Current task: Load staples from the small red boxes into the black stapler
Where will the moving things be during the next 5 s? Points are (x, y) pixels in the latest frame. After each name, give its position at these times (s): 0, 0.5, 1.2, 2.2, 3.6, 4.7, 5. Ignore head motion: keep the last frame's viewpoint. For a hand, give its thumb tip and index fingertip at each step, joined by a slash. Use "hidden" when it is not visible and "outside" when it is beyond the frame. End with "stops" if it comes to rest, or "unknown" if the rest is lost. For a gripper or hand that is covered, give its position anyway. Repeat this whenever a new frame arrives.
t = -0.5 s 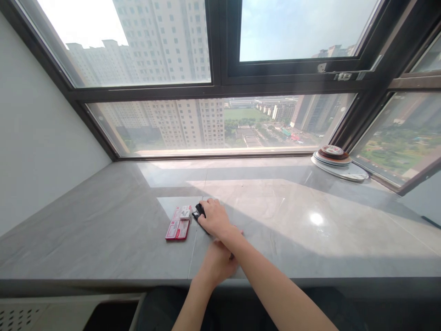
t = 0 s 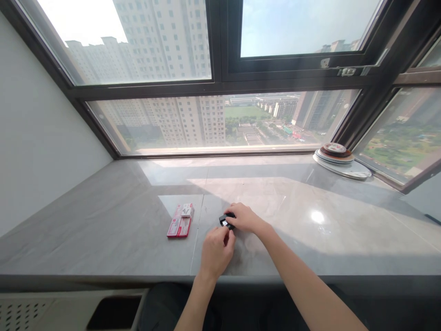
black stapler: (228, 221) (230, 218) (249, 213) (249, 213) (249, 213) (249, 214) (252, 220)
small red staple box: (183, 228) (183, 228) (183, 228) (195, 238) (236, 234) (243, 241) (243, 240)
left hand: (229, 232)/(229, 242) (231, 233)/(234, 220) (232, 233)/(235, 219) (192, 244)/(193, 233) (237, 244)/(241, 223) (231, 224)/(229, 215) (233, 231)/(232, 224)
right hand: (228, 218)/(225, 216) (229, 217)/(226, 209) (276, 202)/(271, 202) (262, 234)/(258, 234) (245, 232)/(243, 236) (242, 234)/(238, 235) (241, 221)/(236, 220)

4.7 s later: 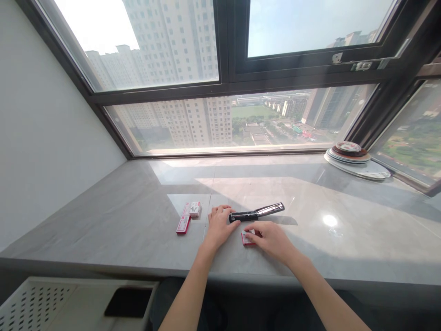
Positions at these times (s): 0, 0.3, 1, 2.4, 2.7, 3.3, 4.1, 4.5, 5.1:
black stapler: (256, 213) (259, 219) (259, 218) (274, 224) (260, 231) (253, 227) stops
small red staple box: (183, 224) (183, 224) (183, 224) (183, 224) (183, 224) (187, 222) (245, 234) stops
small red staple box: (187, 210) (187, 210) (187, 210) (187, 210) (187, 210) (187, 210) (187, 210) (187, 210) (189, 226)
left hand: (238, 222)/(236, 214) (239, 230)/(239, 222) (240, 229)/(239, 221) (243, 247)/(270, 243) (239, 245)/(244, 217) (198, 220)/(192, 215) (249, 246)/(250, 229) (246, 231)/(242, 213) (191, 234)/(187, 221)
right hand: (249, 233)/(245, 233) (248, 220)/(243, 219) (244, 223)/(244, 225) (271, 217)/(269, 218) (260, 224)/(257, 218) (252, 220)/(254, 212) (252, 221)/(253, 216) stops

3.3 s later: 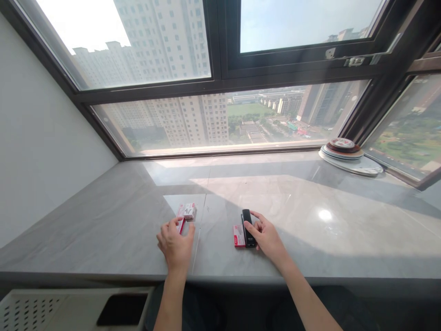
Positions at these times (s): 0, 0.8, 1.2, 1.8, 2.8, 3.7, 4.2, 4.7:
black stapler: (248, 228) (248, 228) (248, 230) (249, 230) (248, 229) (249, 229) (286, 220) (322, 211)
small red staple box: (239, 236) (239, 236) (239, 236) (239, 236) (239, 236) (242, 247) (311, 227) (315, 226)
small red staple box: (181, 225) (240, 236) (240, 238) (240, 238) (240, 238) (242, 243) (311, 224) (315, 221)
small red staple box: (181, 211) (181, 211) (181, 211) (183, 230) (240, 233) (242, 234) (311, 217) (317, 216)
small white patterned box: (189, 211) (189, 211) (189, 211) (189, 211) (190, 210) (237, 217) (299, 200) (306, 201)
left hand: (192, 223)/(185, 217) (244, 248)/(245, 231) (240, 233)/(237, 214) (184, 237)/(181, 224) (190, 205)/(189, 207) (237, 217)/(231, 211) (303, 198)/(288, 192) (298, 198)/(286, 196)
right hand: (248, 222)/(250, 213) (247, 223)/(249, 217) (248, 224)/(249, 216) (248, 223)/(249, 217) (253, 242)/(259, 225) (248, 250)/(242, 233) unknown

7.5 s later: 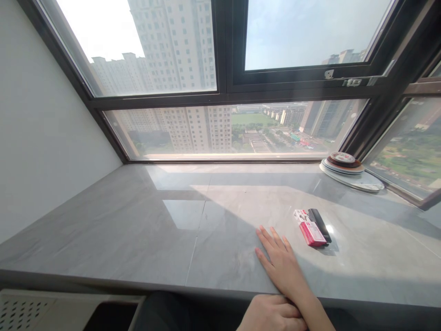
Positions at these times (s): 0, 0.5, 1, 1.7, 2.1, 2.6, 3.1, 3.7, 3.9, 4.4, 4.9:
black stapler: (320, 226) (320, 226) (320, 226) (320, 225) (271, 229) (259, 235) (245, 242) (244, 240) (244, 242) (248, 239) (234, 232)
small red staple box: (313, 242) (313, 242) (313, 242) (313, 241) (262, 244) (219, 250) (217, 246) (217, 246) (217, 246) (230, 255) (232, 259)
small red staple box: (313, 237) (313, 237) (313, 237) (313, 236) (262, 239) (219, 245) (204, 232) (197, 225) stops
small red staple box: (314, 232) (314, 232) (314, 232) (314, 231) (263, 233) (218, 240) (199, 230) (186, 242) (183, 248) stops
small white patterned box: (300, 216) (300, 216) (300, 216) (301, 216) (259, 217) (217, 223) (217, 214) stops
left hand: outside (246, 257)/(247, 246) (242, 251)/(237, 231) (240, 248)/(237, 231) (239, 247)/(237, 231) (222, 241)/(216, 226) (208, 232)/(201, 220) (194, 238)/(188, 231) (210, 239)/(209, 233) (233, 259)/(229, 247) (239, 266)/(238, 240)
right hand: (259, 251)/(257, 231) (259, 251)/(257, 231) (259, 252)/(256, 232) (322, 217)/(319, 223) (269, 224)/(269, 234) unknown

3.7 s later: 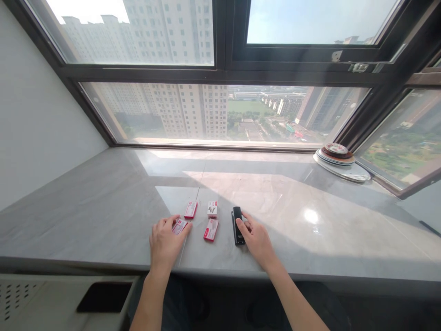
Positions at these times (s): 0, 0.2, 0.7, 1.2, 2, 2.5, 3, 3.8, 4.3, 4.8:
black stapler: (238, 225) (238, 227) (242, 224) (229, 217) (248, 218) stops
small red staple box: (211, 230) (211, 230) (224, 239) (226, 243) (234, 240) (235, 235) (232, 231) (224, 233) (236, 232) (236, 233)
left hand: (188, 223)/(181, 216) (204, 224)/(203, 218) (227, 243)/(223, 231) (233, 248)/(233, 225) (223, 247)/(226, 238) (228, 243)/(228, 232) (227, 241)/(228, 225) (223, 239)/(226, 228) (222, 232)/(225, 228) (230, 231)/(233, 222)
right hand: (241, 221)/(240, 213) (238, 224)/(242, 212) (246, 227)/(240, 216) (225, 214)/(223, 209) (249, 232)/(248, 238) (244, 232)/(247, 241) (241, 223)/(239, 219) (227, 229)/(225, 230) (250, 232)/(252, 238) (270, 227)/(275, 219)

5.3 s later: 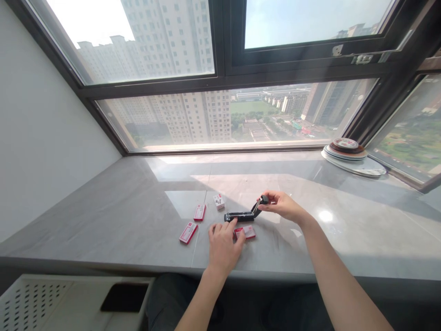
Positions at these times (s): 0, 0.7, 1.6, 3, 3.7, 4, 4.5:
black stapler: (249, 214) (251, 216) (259, 230) (194, 220) stops
small red staple box: (246, 234) (226, 236) hidden hidden hidden hidden hidden
small white patterned box: (220, 202) (220, 202) (218, 204) (187, 209) stops
left hand: (242, 231)/(241, 219) (229, 239)/(227, 235) (222, 215)/(217, 200) (189, 221)/(192, 207) (186, 219)/(189, 206) (186, 218)/(190, 207) (182, 218)/(183, 206)
right hand: (259, 208)/(261, 205) (248, 214)/(250, 210) (256, 222)/(256, 225) (192, 218)/(192, 212) (193, 216)/(190, 215) (201, 216)/(200, 211) (260, 231)/(260, 214)

